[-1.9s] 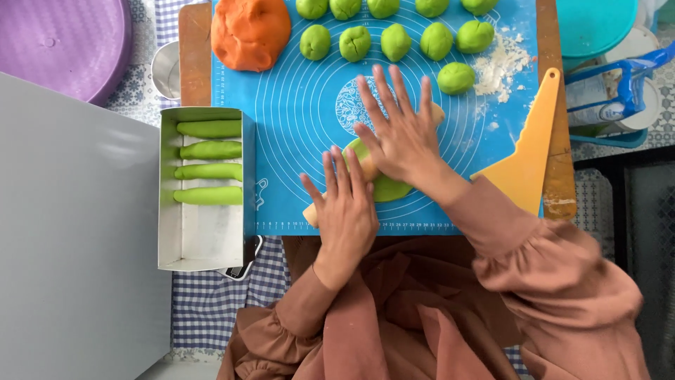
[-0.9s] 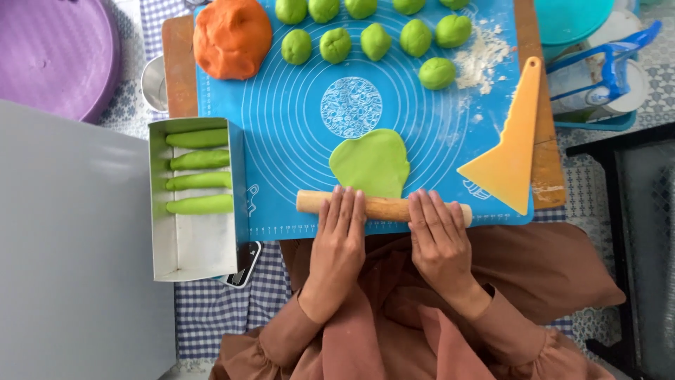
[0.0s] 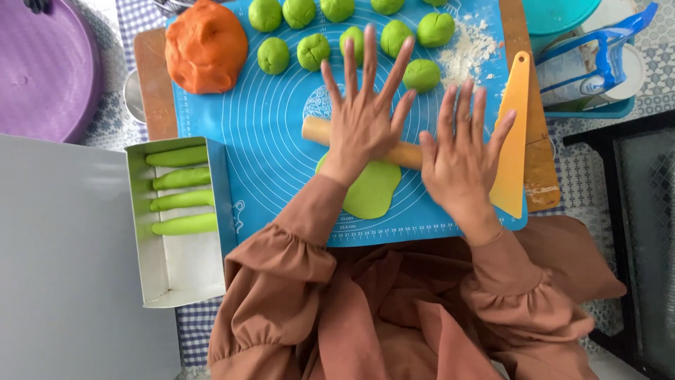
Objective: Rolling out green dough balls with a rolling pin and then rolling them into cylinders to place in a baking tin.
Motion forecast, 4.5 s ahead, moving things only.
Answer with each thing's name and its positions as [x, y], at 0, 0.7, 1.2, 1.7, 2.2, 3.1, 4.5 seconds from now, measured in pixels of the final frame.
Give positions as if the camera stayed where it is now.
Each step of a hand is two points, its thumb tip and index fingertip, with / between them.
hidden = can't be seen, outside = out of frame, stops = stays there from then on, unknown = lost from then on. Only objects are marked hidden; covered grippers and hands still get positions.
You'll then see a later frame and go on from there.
wooden rolling pin: [388, 151] [385, 189] [394, 178] [387, 189] [372, 207] [337, 142] [375, 168]
piece of green dough: [364, 182] [370, 174] [356, 175] [355, 175] [359, 178] [353, 171] [365, 184]
left hand: [414, 93]/[407, 48] [376, 173]/[371, 125] [419, 147]/[441, 107] [419, 166]/[415, 128] [365, 214]/[342, 178] [311, 89]/[278, 58] [379, 137]/[365, 93]
right hand: [422, 131]/[452, 88] [399, 214]/[424, 176] [415, 225]/[440, 187] [404, 230]/[419, 189] [384, 207]/[390, 156] [318, 71]/[311, 28] [397, 191]/[414, 132]

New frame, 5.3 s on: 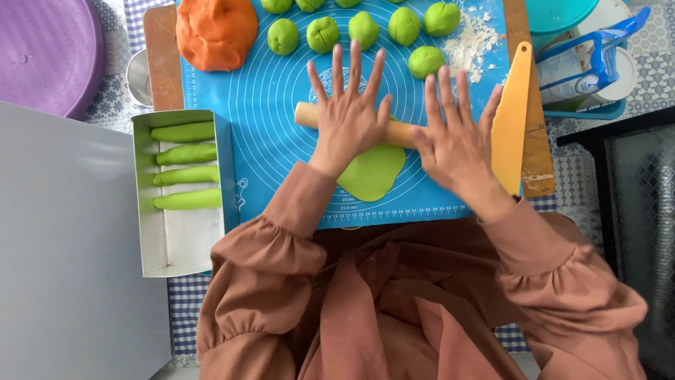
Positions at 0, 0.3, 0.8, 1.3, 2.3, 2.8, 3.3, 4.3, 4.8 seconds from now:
wooden rolling pin: [380, 130] [379, 155] [376, 190] [357, 167] [331, 138] [356, 168] [350, 157] [312, 118] [336, 151]
left hand: [389, 96]/[378, 50] [375, 142]/[358, 102] [364, 219]/[356, 184] [352, 186]/[322, 151] [317, 146]/[288, 114] [336, 183]/[329, 154] [333, 150]/[314, 120] [308, 134]/[295, 117] [332, 173]/[324, 146]
right hand: [414, 127]/[429, 79] [395, 184]/[417, 129] [392, 225]/[409, 175] [367, 170]/[368, 120] [317, 107]/[310, 65] [375, 175]/[380, 131] [364, 146]/[369, 102] [429, 167]/[410, 136] [405, 166]/[399, 135]

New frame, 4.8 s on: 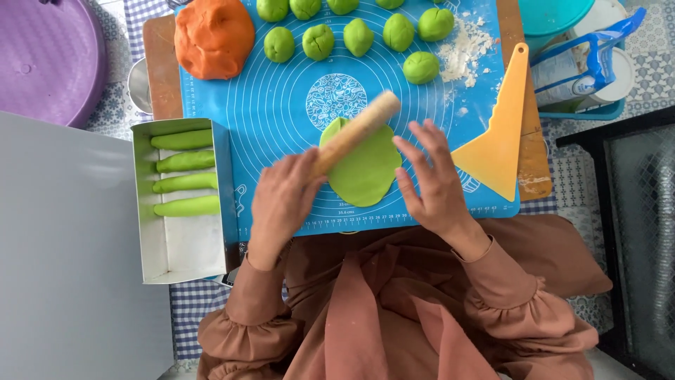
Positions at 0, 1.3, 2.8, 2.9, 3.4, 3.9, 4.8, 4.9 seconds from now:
wooden rolling pin: [329, 155] [320, 112] [373, 119] [376, 117] [364, 111] [358, 144] [367, 162] [369, 165]
piece of green dough: [362, 161] [354, 156] [361, 156] [362, 155] [360, 156] [358, 153] [353, 146] [353, 146]
left hand: [326, 178]/[317, 150] [305, 133]/[305, 98] [394, 76]/[401, 37] [400, 71]/[403, 31] [389, 138]/[376, 83] [359, 156]/[361, 130] [361, 163]/[357, 147] [362, 167]/[359, 150]
right hand: [398, 170]/[391, 139] [369, 102]/[337, 84] [398, 139]/[420, 99] [396, 140]/[422, 98] [405, 132]/[409, 100] [406, 130]/[380, 114] [410, 146]/[389, 129] [413, 149]/[392, 132]

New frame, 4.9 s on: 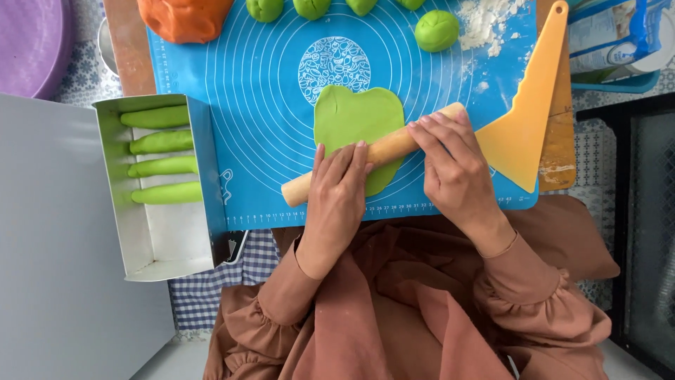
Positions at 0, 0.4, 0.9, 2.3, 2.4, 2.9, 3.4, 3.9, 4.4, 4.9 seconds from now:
wooden rolling pin: [376, 154] [379, 168] [383, 180] [264, 140] [262, 137] [251, 130] stops
piece of green dough: [360, 137] [359, 137] [359, 139] [364, 155] [364, 155] [364, 155] [369, 148] stops
left hand: [370, 162]/[366, 142] [373, 180]/[376, 166] [369, 196]/[378, 180] [268, 174]/[261, 138] [266, 172]/[260, 137] [316, 150]/[327, 115] [333, 116]/[331, 87] [340, 107]/[344, 94] [346, 102]/[346, 96] [351, 113]/[351, 106]
right hand: [429, 141]/[406, 120] [434, 151]/[411, 131] [434, 165]/[417, 154] [394, 194]/[394, 164] [394, 187]/[397, 154] [385, 112]/[379, 80] [388, 106]/[376, 84] stops

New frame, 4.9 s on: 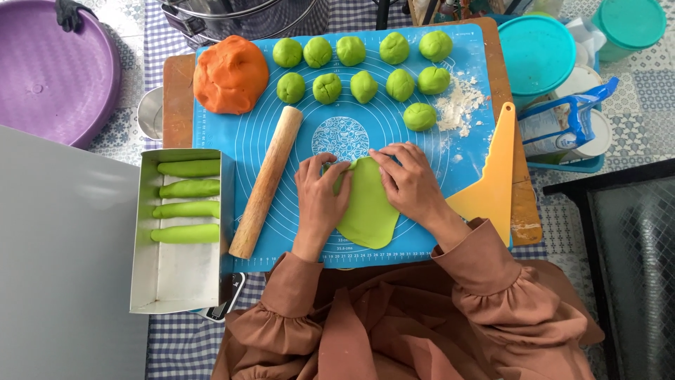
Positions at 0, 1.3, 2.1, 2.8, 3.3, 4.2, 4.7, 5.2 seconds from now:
left hand: [350, 172]/[350, 167] [356, 179]/[358, 173] [348, 176]/[352, 172] [351, 180]/[353, 173] [349, 181]/[352, 171] [388, 223]/[367, 182] [393, 200]/[369, 162] [409, 248]/[380, 205]
right hand: [383, 166]/[367, 150] [378, 166]/[366, 156] [372, 167]/[370, 162] [370, 167]/[366, 164] [372, 169]/[367, 165] [394, 159]/[383, 142] [408, 157]/[394, 139] [420, 158]/[400, 138]

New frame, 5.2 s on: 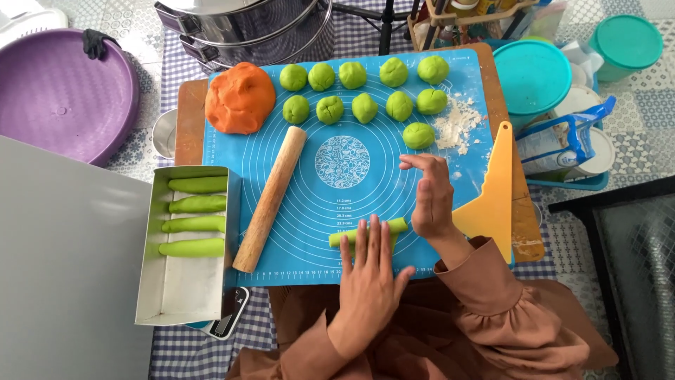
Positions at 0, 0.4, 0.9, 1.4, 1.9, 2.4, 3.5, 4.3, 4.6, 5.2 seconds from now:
piece of green dough: [368, 233] [373, 231] [377, 259] [370, 264] [367, 258] [362, 214] [367, 209] [366, 248] [368, 210] [366, 262]
left hand: [413, 268]/[383, 225] [400, 243]/[367, 206] [408, 304]/[383, 262] [369, 274]/[358, 247] [353, 271]/[360, 251] [355, 216]/[351, 186] [386, 209]/[364, 176] [372, 294]/[354, 250] [372, 209]/[351, 177] [369, 267]/[377, 239]
right hand: [422, 178]/[402, 158] [422, 177]/[401, 158] [416, 180]/[398, 167] [388, 246]/[375, 226] [385, 270]/[369, 234] [371, 224]/[374, 188] [372, 219]/[371, 180] [371, 299]/[381, 257] [372, 221]/[385, 183] [425, 246]/[411, 231]

